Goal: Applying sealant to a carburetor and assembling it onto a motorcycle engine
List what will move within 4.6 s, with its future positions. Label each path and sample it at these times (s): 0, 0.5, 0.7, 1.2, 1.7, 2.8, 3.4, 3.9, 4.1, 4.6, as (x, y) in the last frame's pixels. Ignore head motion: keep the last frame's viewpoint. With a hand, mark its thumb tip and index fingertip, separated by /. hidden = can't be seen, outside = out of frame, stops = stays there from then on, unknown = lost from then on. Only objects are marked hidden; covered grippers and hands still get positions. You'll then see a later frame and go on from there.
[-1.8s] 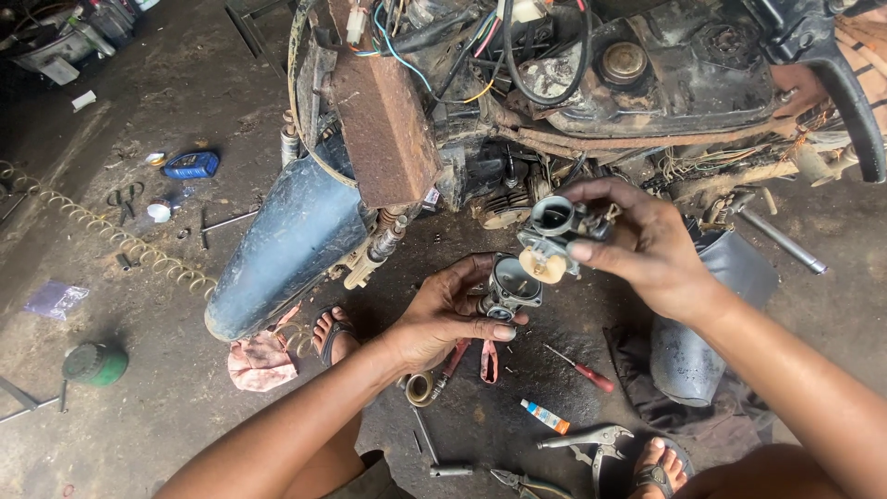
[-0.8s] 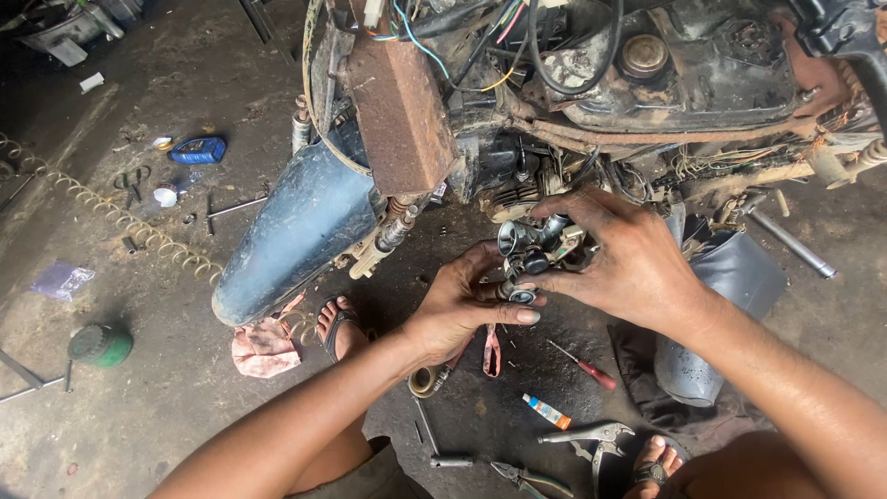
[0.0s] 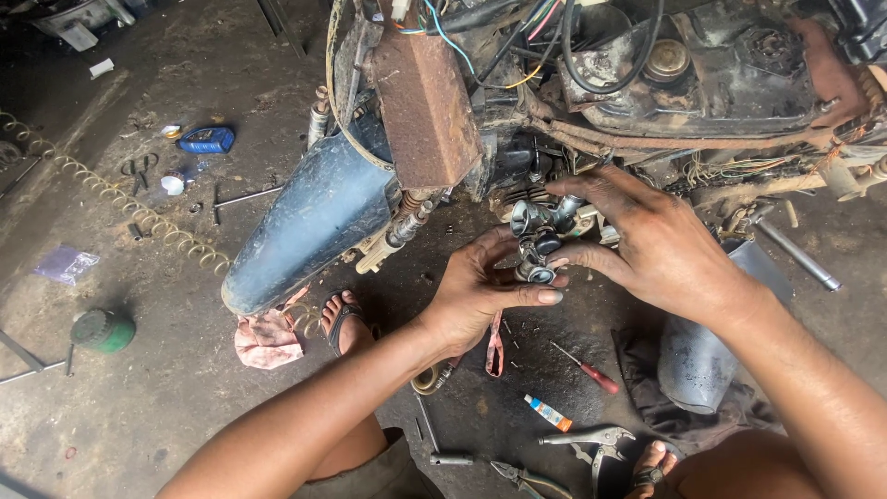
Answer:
carburetor body with cream float: (546, 226) (514, 231) (515, 227) (561, 227) (598, 226) (558, 227) (541, 228) (539, 233) (542, 249) (546, 250)
metal carburetor float bowl: (536, 269) (541, 261) (540, 260) (553, 261) (557, 263) (555, 262) (554, 262) (564, 271) (574, 288) (579, 292)
left hand: (554, 299)/(549, 235) (564, 289)/(528, 226) (562, 287)/(517, 223) (576, 293)/(532, 238) (584, 289)/(539, 233) (582, 289)/(556, 227) (578, 291)/(557, 226) (594, 301)/(561, 231) (613, 316)/(569, 254) (619, 319)/(559, 228)
right hand: (557, 262)/(551, 189) (570, 248)/(563, 166) (579, 302)/(579, 153) (579, 268)/(576, 148) (575, 272)/(571, 161) (548, 274)/(570, 158) (543, 272)/(574, 161) (560, 301)/(589, 173) (651, 199)/(582, 188) (685, 219)/(626, 186)

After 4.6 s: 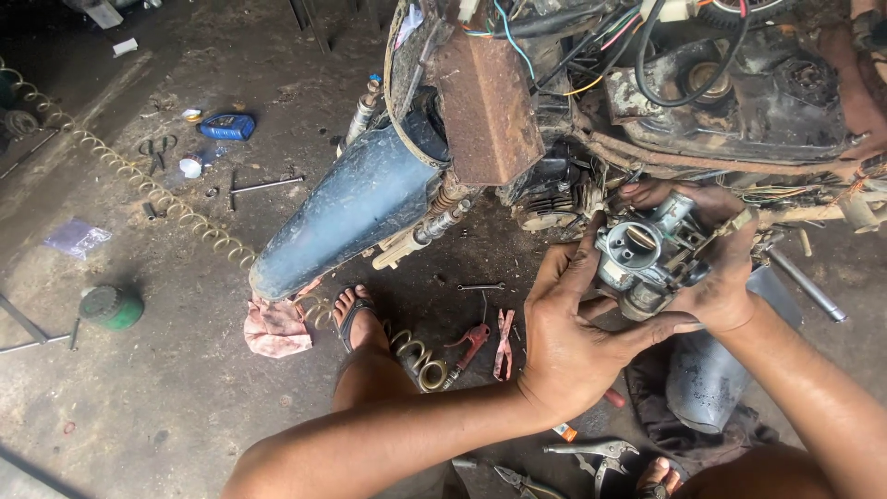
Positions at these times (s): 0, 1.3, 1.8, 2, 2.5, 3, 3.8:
carburetor body with cream float: (654, 245) (641, 221) (661, 231) (650, 212) (511, 403) (489, 438) (536, 420)
metal carburetor float bowl: (640, 295) (595, 259) (521, 253) (502, 265) (494, 287) (500, 285) (507, 287)
left hand: (682, 324)/(621, 233) (627, 288)/(600, 223) (545, 279)/(519, 237) (499, 302)/(498, 249) (480, 324)/(499, 269) (486, 321)/(506, 268) (494, 330)/(512, 274)
right hand: (745, 233)/(684, 199) (601, 286)/(647, 177) (569, 200)/(572, 175) (617, 199)/(609, 194) (501, 388)/(501, 393) (476, 419)/(485, 421) (508, 324)/(504, 320)

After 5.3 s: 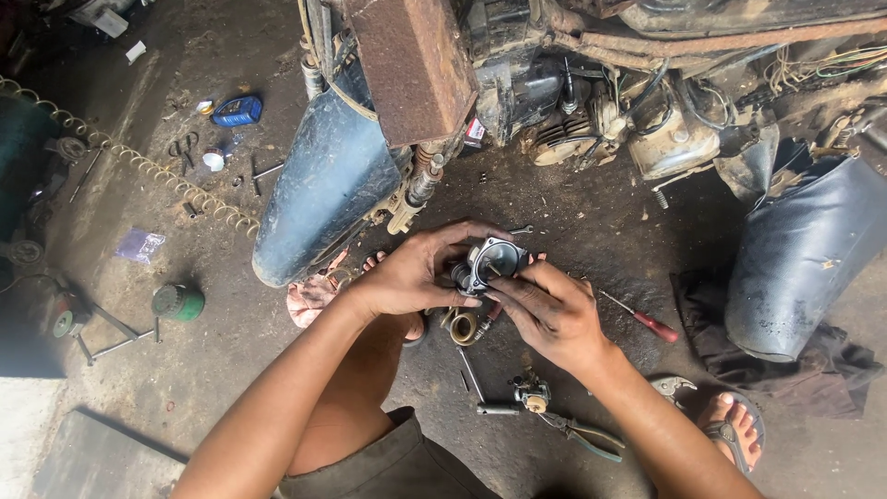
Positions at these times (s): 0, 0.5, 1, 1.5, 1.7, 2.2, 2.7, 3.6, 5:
metal carburetor float bowl: (496, 265) (495, 264) (494, 263) (496, 248) (502, 246) (508, 252) (507, 260) (502, 268) (456, 241)
left hand: (481, 310)/(505, 239) (483, 313)/(503, 242) (482, 310)/(502, 238) (484, 301)/(498, 233) (489, 261)/(498, 225) (500, 272)/(515, 224) (501, 281)/(518, 231) (503, 272)/(513, 239) (440, 214)/(446, 225)
right hand: (500, 291)/(492, 284) (504, 292)/(494, 286) (503, 293)/(498, 288) (513, 288)/(502, 277) (521, 283)/(510, 277) (523, 286)/(516, 288) (521, 287)/(525, 275) (502, 296)/(519, 255) (605, 249)/(590, 247)

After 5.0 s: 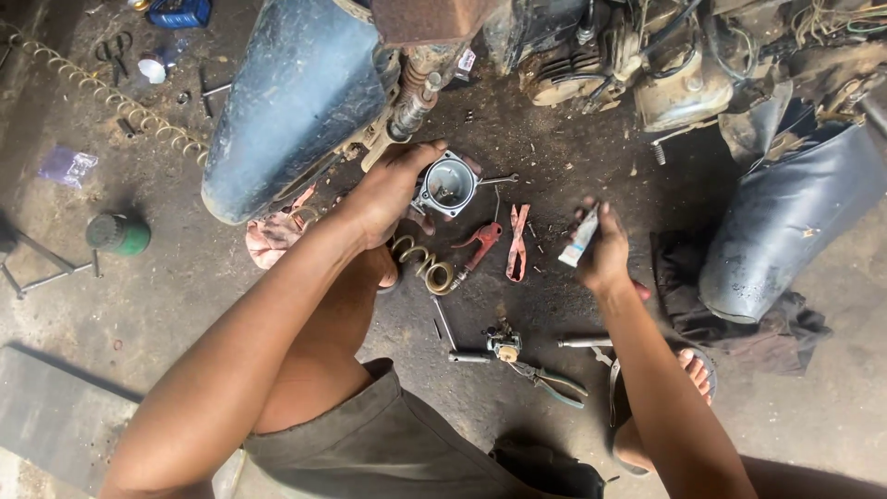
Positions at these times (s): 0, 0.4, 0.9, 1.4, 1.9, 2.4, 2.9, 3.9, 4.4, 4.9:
white, blue and orange sealant tube: (581, 237) (569, 235) (548, 241) (553, 251) hidden hidden hidden hidden hidden hidden
left hand: (431, 151)/(436, 166) (449, 144)/(457, 169) (444, 142)/(449, 164) (445, 143)/(456, 161) (444, 142)/(454, 160) (446, 138)/(455, 161) (442, 140)/(453, 159) (446, 147)/(466, 165) (455, 155)/(474, 168) (454, 154)/(474, 168)
right hand: (602, 204)/(586, 202) (569, 198)/(560, 207) (540, 222)/(538, 225) (549, 219)/(538, 234) (540, 226)/(540, 237) (537, 224)/(536, 224) (527, 248)/(530, 252) (529, 277)/(536, 275) (533, 292)/(541, 290) (530, 291)/(534, 286)

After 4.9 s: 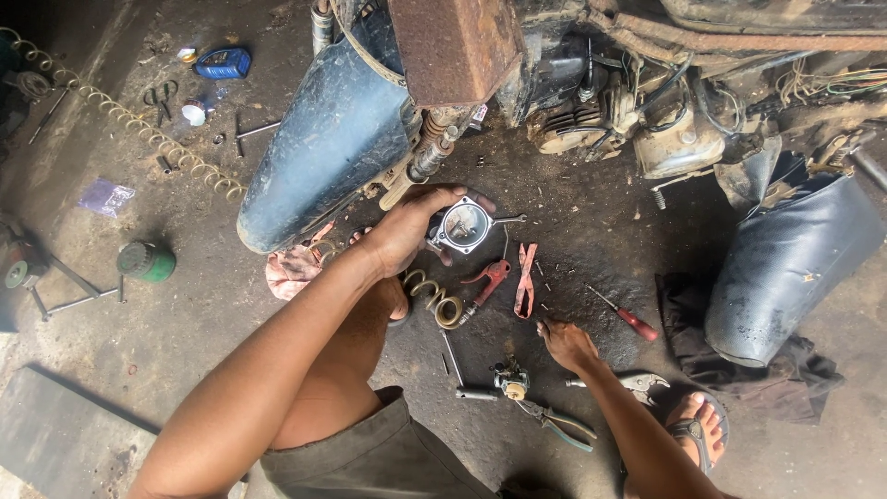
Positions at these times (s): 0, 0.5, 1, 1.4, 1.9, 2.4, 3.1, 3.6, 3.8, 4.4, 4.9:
metal carburetor float bowl: (464, 223) (462, 226) (471, 230) (492, 243) (504, 259) (511, 272) (517, 282) (516, 284) stops
white, blue and orange sealant tube: hidden hidden (581, 267) (629, 205) (611, 224) (590, 240) (577, 243) (573, 244) (559, 249) (546, 259) (547, 262)
left hand: (468, 195)/(486, 207) (467, 194)/(485, 206) (465, 198)/(465, 212) (501, 299)/(490, 218) (493, 293)/(497, 225) (494, 296)/(503, 237) (502, 298)/(515, 252) (506, 299)/(520, 263) (502, 308)/(513, 277) (508, 320)/(521, 279) (505, 316)/(519, 282)
right hand: (537, 328)/(542, 323) (533, 345)/(543, 324) (567, 259)/(575, 237) (620, 213)/(630, 197) (625, 218)/(606, 218) (575, 253)/(589, 250) (558, 248)/(577, 250) (560, 246)/(576, 252) (541, 252)/(559, 257) (527, 266)/(544, 260) (530, 267)/(549, 264)

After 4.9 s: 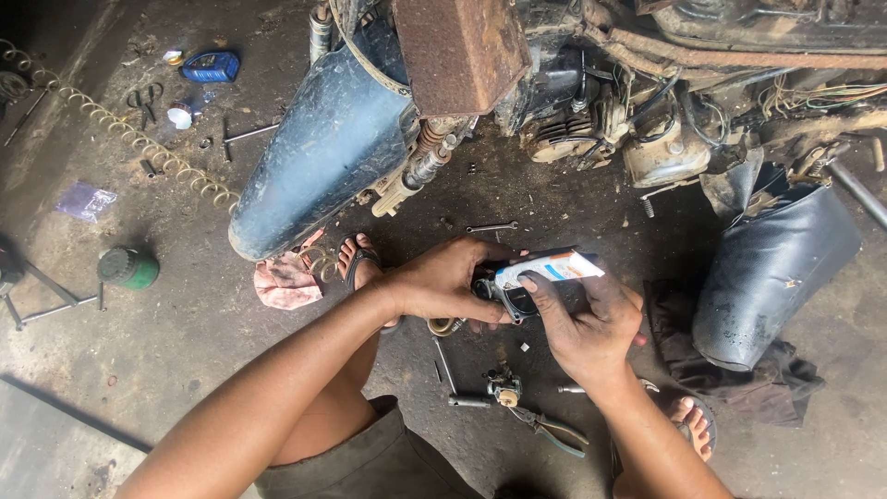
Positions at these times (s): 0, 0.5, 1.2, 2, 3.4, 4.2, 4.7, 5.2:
metal carburetor float bowl: (516, 295) (511, 281) (510, 263) (510, 250) (513, 257) (527, 292) (524, 288) (521, 271)
white, blue and orange sealant tube: (549, 269) (547, 272) (556, 268) (587, 260) (591, 263) (574, 268) (563, 276) (557, 285)
left hand: (507, 322)/(520, 289) (504, 308)/(519, 272) (500, 294)/(515, 253) (497, 281)/(510, 229) (499, 289)/(517, 238) (517, 313)/(532, 260) (515, 312)/(533, 259) (509, 304)/(526, 249)
right hand: (533, 274)/(551, 271) (529, 278)/(546, 268) (540, 275)/(552, 266) (573, 267)/(586, 262) (575, 265)/(587, 260) (562, 272)/(574, 267) (548, 282)/(559, 275) (537, 288)/(548, 281)

